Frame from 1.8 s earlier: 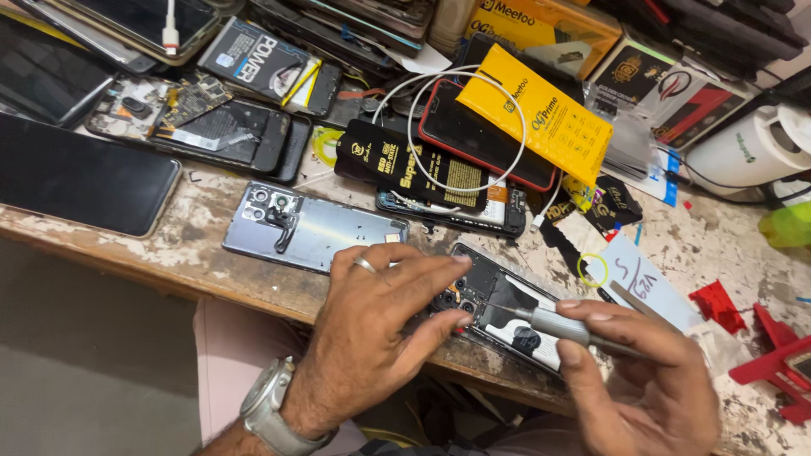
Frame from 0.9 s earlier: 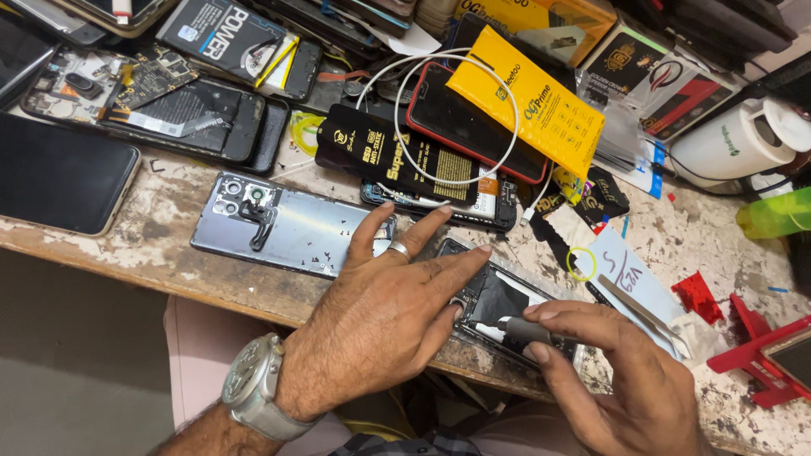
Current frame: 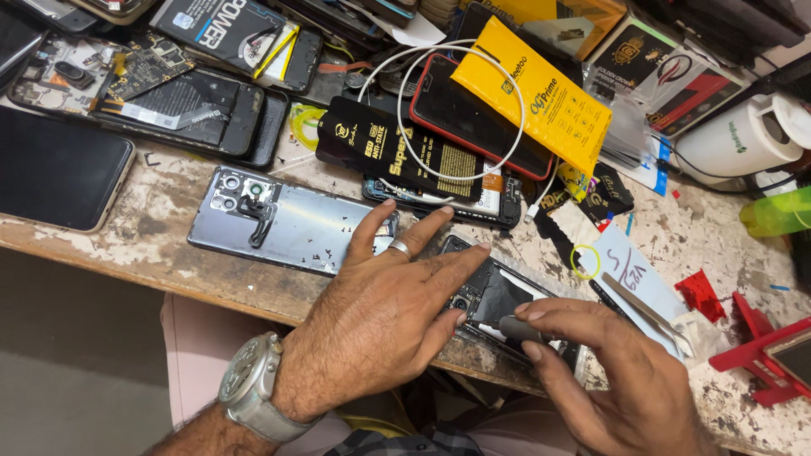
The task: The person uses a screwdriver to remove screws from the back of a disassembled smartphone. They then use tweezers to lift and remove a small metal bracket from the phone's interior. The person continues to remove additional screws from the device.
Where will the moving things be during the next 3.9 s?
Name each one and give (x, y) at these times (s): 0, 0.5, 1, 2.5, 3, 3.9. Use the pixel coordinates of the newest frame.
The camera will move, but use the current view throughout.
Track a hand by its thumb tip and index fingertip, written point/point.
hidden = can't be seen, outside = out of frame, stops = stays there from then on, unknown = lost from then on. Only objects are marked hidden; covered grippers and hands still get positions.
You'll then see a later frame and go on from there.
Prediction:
silver precision screwdriver: (523, 329) (490, 302) (508, 300) (508, 294) (507, 314) (409, 204)
left hand: (456, 317)/(477, 250) (452, 315)/(474, 244) (460, 321)/(479, 248) (453, 318)/(471, 251) (456, 320)/(470, 254) (458, 327)/(452, 293)
right hand: (534, 352)/(545, 317) (531, 367)/(505, 323) (528, 335)/(510, 280) (512, 323)/(506, 270) (516, 351)/(505, 298) (390, 225)/(386, 202)

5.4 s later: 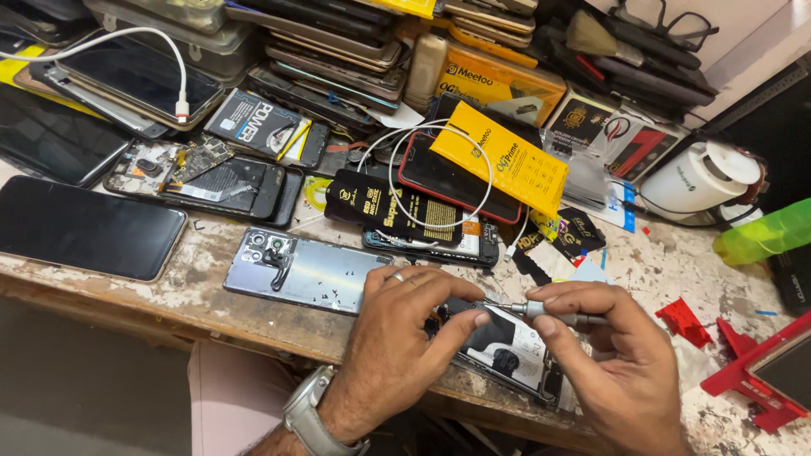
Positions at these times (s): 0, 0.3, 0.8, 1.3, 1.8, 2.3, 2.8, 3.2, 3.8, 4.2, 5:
silver precision screwdriver: (545, 312) (545, 316) (539, 320) (510, 282) (498, 270) (548, 285) (560, 295) (562, 295) (506, 273) (483, 260) (461, 260)
left hand: (482, 319)/(474, 304) (480, 315)/(470, 308) (476, 319)/(466, 314) (467, 353)/(448, 303) (481, 370)/(439, 294) (437, 324)/(455, 294) (464, 326)/(463, 299) (446, 328)/(458, 302) (468, 360)/(456, 302) stops
right hand: (544, 326)/(552, 306) (541, 331)/(547, 312) (538, 337)/(543, 320) (505, 293)/(509, 277) (498, 282)/(499, 265) (543, 296)/(557, 278) (554, 303)/(567, 285) (556, 304)/(569, 287) (497, 285)/(499, 263) (477, 275)/(478, 255) (469, 277)/(460, 260)

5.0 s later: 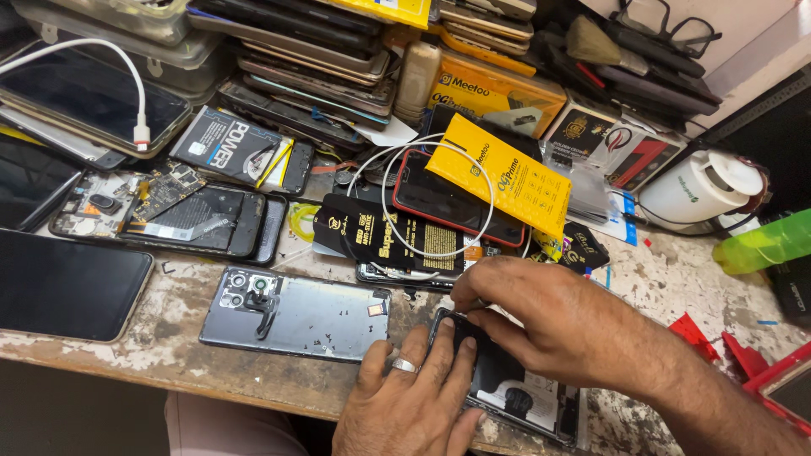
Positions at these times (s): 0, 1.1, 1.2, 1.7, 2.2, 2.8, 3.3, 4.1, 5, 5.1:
silver precision screwdriver: (469, 305) (562, 339) (565, 340) (565, 350) (562, 350) (572, 343) (513, 309) (461, 299) hidden hidden
left hand: (475, 414)/(460, 339) (494, 359)/(481, 337) (491, 355)/(481, 342) (485, 357)/(477, 346) (483, 359)/(474, 335) (475, 409)/(442, 314) (465, 405)/(436, 324) stops
right hand: (478, 324)/(468, 305) (566, 350)/(580, 331) (568, 352)/(580, 333) (561, 365)/(577, 344) (561, 371)/(577, 347) (570, 360)/(585, 340) (507, 324)/(508, 299) (464, 318)/(463, 298) (455, 315)/(442, 289) (451, 311)/(456, 295)

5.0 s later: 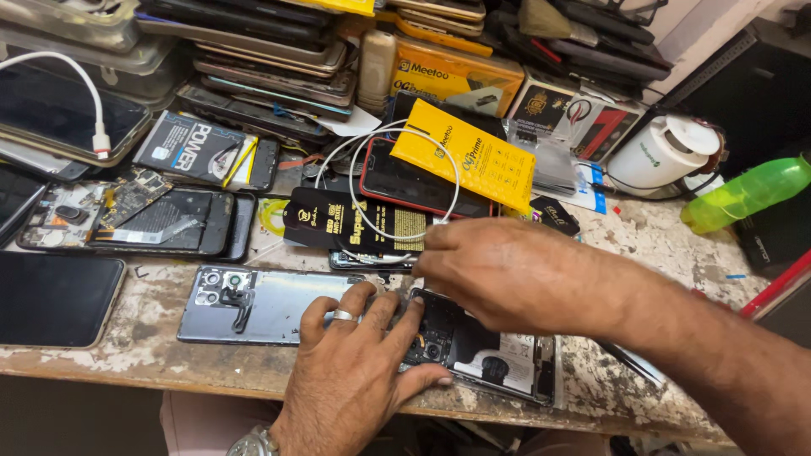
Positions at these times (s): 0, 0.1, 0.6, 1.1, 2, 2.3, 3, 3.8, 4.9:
silver precision screwdriver: hidden hidden hidden (431, 248) (560, 357) (561, 359) (560, 366) (567, 361) (605, 360)
left hand: (446, 378)/(410, 303) (445, 378)/(411, 303) (448, 378)/(414, 303) (450, 380)/(415, 303) (438, 302)/(434, 277) (433, 303)/(434, 295) (410, 307)/(436, 283) (437, 297)/(424, 299) (483, 404)/(500, 306)
right hand: (427, 292)/(415, 269) (425, 290)/(431, 274) (424, 293)/(414, 270) (449, 268)/(433, 236) (574, 359)/(580, 332) (571, 361)/(574, 332) (567, 368)/(570, 337) (573, 365)/(581, 335) (632, 361)/(625, 328)

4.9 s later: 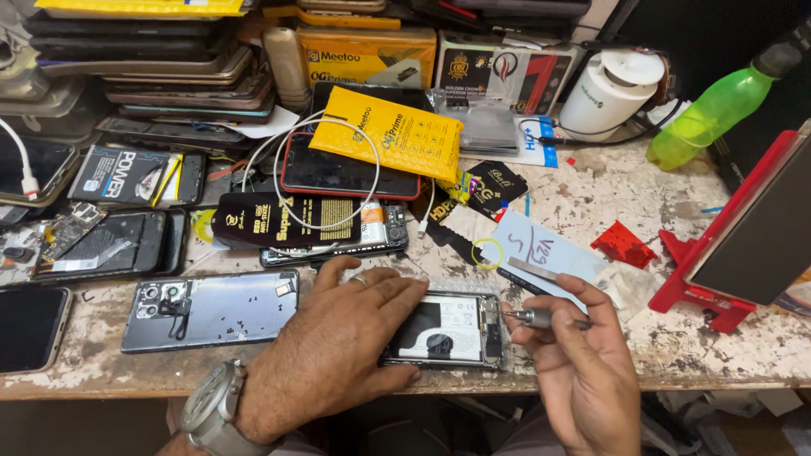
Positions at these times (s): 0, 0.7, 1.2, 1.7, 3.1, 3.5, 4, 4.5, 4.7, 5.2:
silver precision screwdriver: (542, 318) (531, 333) (340, 344) (245, 323) (391, 344) (390, 354) (462, 339) (441, 296) (422, 280) (415, 271)
left hand: (408, 380)/(416, 281) (388, 390)/(396, 288) (206, 434)/(184, 432) (199, 403)/(185, 404) (293, 351)/(306, 337) (303, 347)/(317, 336) (305, 350)/(319, 300) (359, 371)/(349, 312) (381, 388)/(360, 316) (395, 386)/(363, 304)
right hand: (566, 315)/(561, 283) (544, 332)/(553, 301) (336, 355)/(344, 323) (250, 343)/(235, 308) (388, 354)/(412, 316) (383, 366)/(411, 333) (454, 344)/(493, 319) (440, 316)/(436, 283) (421, 298)/(417, 271) (413, 289)/(406, 255)

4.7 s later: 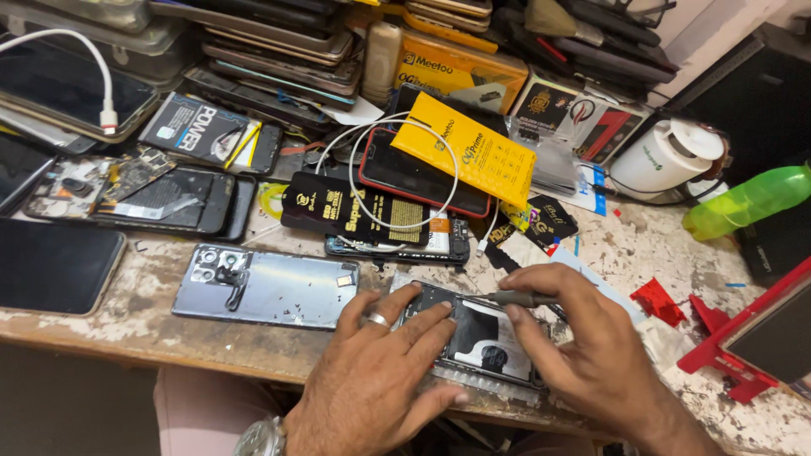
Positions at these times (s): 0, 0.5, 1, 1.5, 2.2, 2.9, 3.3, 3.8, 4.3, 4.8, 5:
silver precision screwdriver: (517, 298) (507, 287) (521, 290) (503, 290) (475, 279) (470, 278) (469, 279) (479, 330) (490, 383) (497, 400) (529, 390)
left hand: (464, 396)/(447, 320) (475, 395)/(446, 308) (477, 392)/(451, 309) (477, 388)/(449, 317) (474, 390)/(449, 321) (470, 385)/(445, 323) (471, 388)/(445, 327) (471, 390)/(446, 325) (467, 380)/(448, 320) stops
right hand: (512, 315)/(514, 288) (502, 304)/(502, 270) (515, 306)/(521, 276) (502, 308)/(505, 279) (480, 299)/(472, 281) (483, 287)/(520, 277) (471, 281)/(510, 276) (467, 290)/(484, 284) (503, 395)/(512, 377) (502, 421)/(515, 396) (540, 406)/(544, 372)

